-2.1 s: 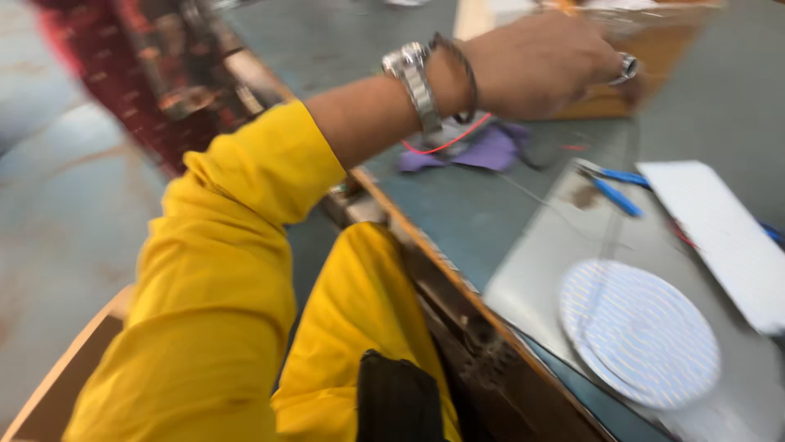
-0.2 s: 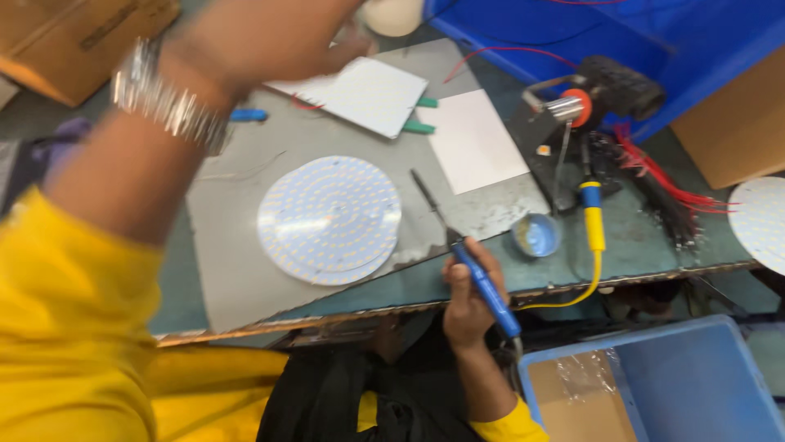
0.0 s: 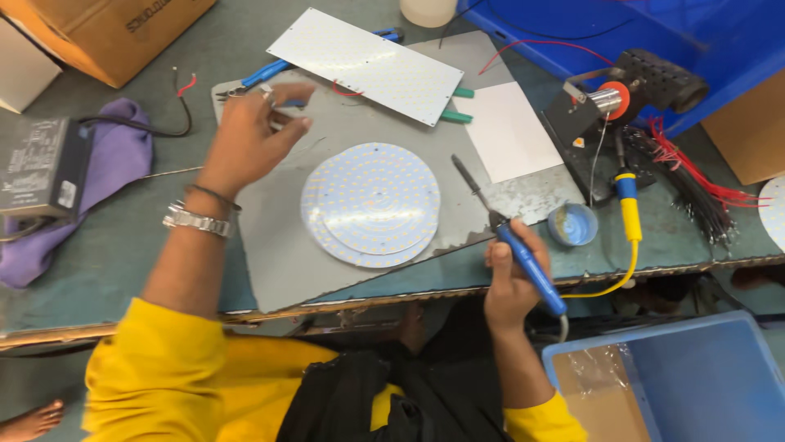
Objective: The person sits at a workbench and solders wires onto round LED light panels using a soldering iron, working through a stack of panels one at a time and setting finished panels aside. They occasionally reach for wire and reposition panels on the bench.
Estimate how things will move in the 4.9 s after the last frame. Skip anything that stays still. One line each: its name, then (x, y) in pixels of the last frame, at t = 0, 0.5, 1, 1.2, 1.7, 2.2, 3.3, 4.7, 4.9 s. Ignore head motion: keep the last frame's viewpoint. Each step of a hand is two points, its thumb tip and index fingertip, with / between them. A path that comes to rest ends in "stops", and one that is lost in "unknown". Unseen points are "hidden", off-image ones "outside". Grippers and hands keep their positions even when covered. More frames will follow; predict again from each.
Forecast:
blue soldering iron: (509, 236) (488, 196) (487, 197) (490, 199) (518, 190) (519, 191) (530, 177) (474, 179) (466, 185)
gray LED driver with cables: (37, 167) (37, 167) (37, 167) (37, 167) (37, 167) (37, 167) (37, 167) hidden (630, 125)
left hand: (308, 119)/(314, 89) (281, 141)/(287, 134) (292, 156)/(289, 144) (297, 155)/(293, 143) (320, 148)/(319, 136) (324, 147)/(320, 142) (324, 127)/(315, 115) (240, 115)/(222, 62) (519, 162)/(599, 168)
right hand: (500, 245)/(516, 224) (477, 200)/(491, 181) (480, 203)/(490, 184) (484, 206)/(494, 187) (514, 193)/(524, 176) (522, 195)/(530, 177) (537, 182)/(541, 171) (474, 186)/(477, 168) (453, 181)/(453, 169)

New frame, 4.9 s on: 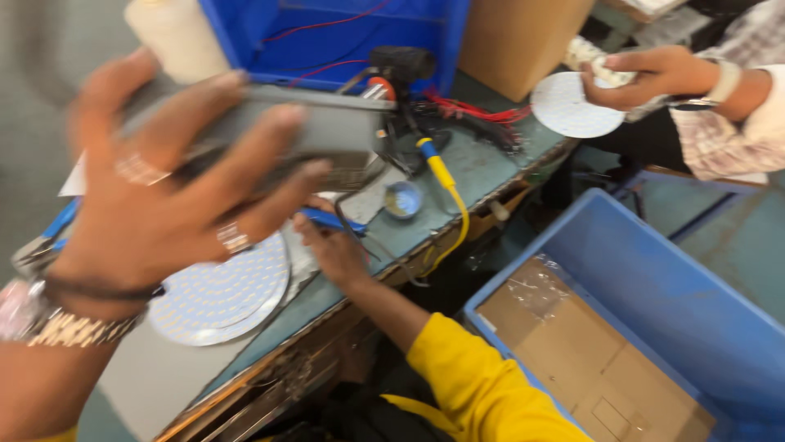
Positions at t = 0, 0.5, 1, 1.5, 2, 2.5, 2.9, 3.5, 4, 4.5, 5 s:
blue soldering iron: (314, 215) (292, 221) (267, 228) (301, 235) (349, 194) (379, 175) (328, 132) (337, 178) (352, 172) (341, 179) (343, 183)
strand of solder wire: (48, 323) (48, 323) (48, 323) (48, 323) (48, 323) (48, 323) (56, 321) (32, 324) (55, 326) (67, 314) (78, 314)
gray LED driver with cables: (276, 129) (682, 82) (662, 101) hidden hidden hidden hidden hidden hidden hidden hidden
left hand: (263, 189)/(302, 166) (647, 64)/(709, 32) (620, 109)/(687, 62) (610, 118)/(645, 89) (102, 238)/(83, 229) (182, 239)/(173, 239) (185, 256)/(182, 257) (177, 247)/(168, 255) (220, 270)/(218, 267) (226, 267)/(223, 263) (230, 267)/(227, 264)
right hand: (297, 219)/(297, 208) (271, 238)/(274, 234) (261, 239)/(257, 228) (278, 240)/(282, 228) (349, 200)/(351, 183) (400, 167)/(383, 163) (336, 109)/(333, 123) (338, 167)/(343, 163) (352, 153)/(357, 153) (339, 166)/(342, 163) (342, 178)/(344, 175)

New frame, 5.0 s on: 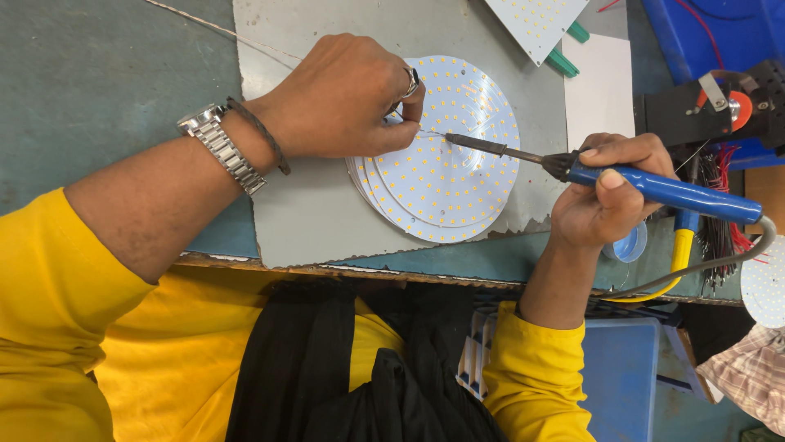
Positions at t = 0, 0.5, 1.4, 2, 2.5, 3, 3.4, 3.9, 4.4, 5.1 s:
blue soldering iron: (601, 176) (615, 180) (611, 179) (631, 178) (647, 174) (614, 171) (602, 169) (584, 167) (579, 169) (590, 173)
strand of solder wire: (276, 53) (274, 70) (273, 68) (255, 57) (221, 33) (175, 0) (292, 36) stops
round LED panel: (446, 140) (446, 140) (446, 140) (444, 141) (395, 105) (284, 24) stops
left hand: (405, 126)/(401, 118) (418, 133)/(412, 126) (427, 138)/(416, 128) (424, 96)/(407, 58) unknown
right hand: (616, 176)/(607, 165) (641, 176)/(636, 167) (634, 177)/(626, 167) (666, 184)/(648, 172) (694, 193)/(666, 171) (644, 170)/(632, 159) (628, 167)/(617, 156) (601, 165)/(589, 154) (595, 172)/(580, 154) (608, 174)/(595, 159)

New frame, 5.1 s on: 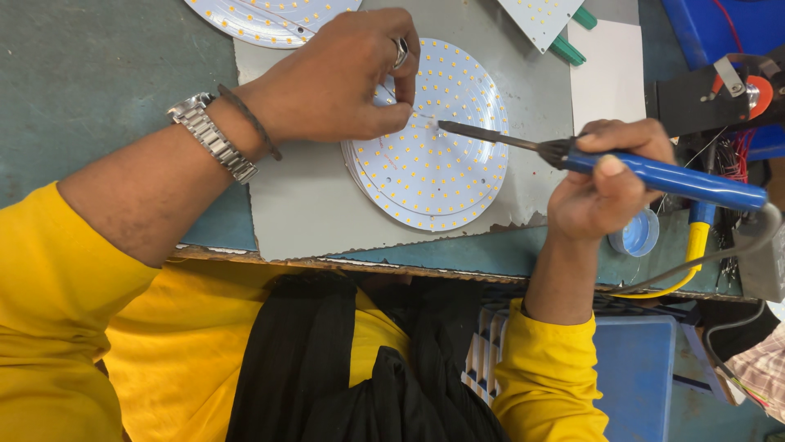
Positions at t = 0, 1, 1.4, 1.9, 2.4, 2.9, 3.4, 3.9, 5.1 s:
blue soldering iron: (599, 163) (590, 166) (602, 161) (574, 157) (610, 164) outside outside outside outside
strand of solder wire: (294, 28) (287, 34) (285, 24) (273, 17) outside outside outside outside outside
rectangular white LED panel: (540, 16) (540, 16) (540, 16) (540, 16) (540, 16) (540, 16) (540, 16) outside outside
left hand: (399, 112)/(392, 104) (406, 131)/(402, 124) (394, 109)/(387, 100) (396, 118)/(391, 114) (382, 49)/(370, 46) outside outside outside outside
right hand: (617, 164)/(604, 149) (603, 164)/(586, 158) (621, 161)/(606, 150) (591, 158)/(573, 141) (635, 163)/(623, 147) outside outside outside outside

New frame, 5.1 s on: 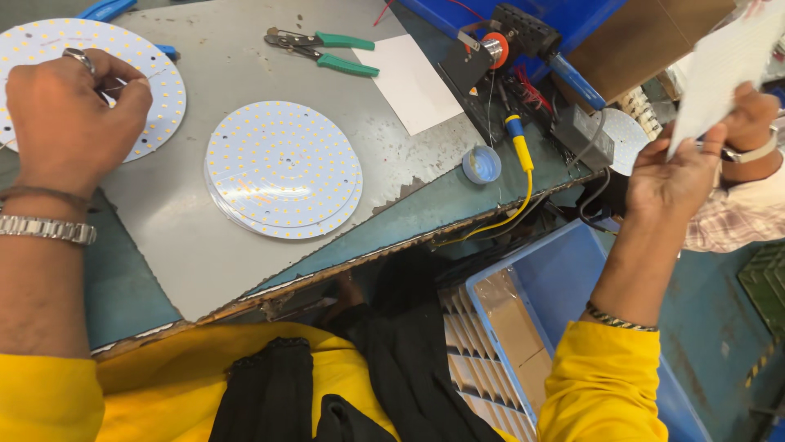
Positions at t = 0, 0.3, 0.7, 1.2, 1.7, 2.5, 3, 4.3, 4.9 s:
blue soldering iron: (558, 65) (558, 65) (558, 65) (562, 62) (654, 128) (567, 176) (448, 143) stops
strand of solder wire: (12, 140) (26, 152) (36, 148) (30, 185) (35, 181) hidden hidden (53, 184) (207, 141)
left hand: (128, 93)/(130, 94) (154, 99)/(157, 100) (193, 110)/(185, 115) (197, 120)/(190, 113) (182, 122)/(170, 125) (180, 125)/(171, 123) (161, 124)/(157, 124) (193, 135)/(179, 139) (194, 143)/(185, 142)
right hand: (692, 137)/(722, 121) (661, 129)/(660, 105) (580, 100)/(560, 98) (578, 46)/(568, 40) (661, 129)/(650, 114) (543, 167)/(555, 150) (417, 155)/(430, 136) (416, 162)/(429, 140) (416, 162)/(429, 139)

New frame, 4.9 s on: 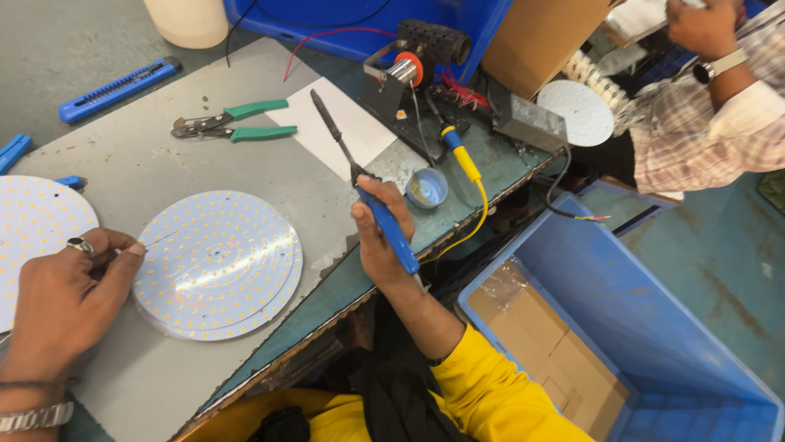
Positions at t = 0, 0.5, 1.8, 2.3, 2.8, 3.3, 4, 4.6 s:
blue soldering iron: (368, 190) (370, 188) (402, 177) (400, 164) (389, 173) (358, 111) (354, 166) (359, 177)
strand of solder wire: (150, 244) (6, 339) (63, 302) (11, 317) outside (53, 288) (229, 247) (230, 243)
round LED panel: (217, 258) (217, 258) (230, 241) (163, 231) (94, 221) (94, 221) hidden hidden
left hand: (134, 253)/(129, 252) (140, 246)/(133, 246) (216, 218)/(168, 198) unknown
right hand: (354, 209)/(362, 182) (356, 207)/(367, 180) (392, 190)/(410, 171) (394, 179)/(410, 153) (398, 175)/(396, 147) (373, 95)/(363, 105) (356, 149)/(361, 155) (357, 169)/(365, 161)

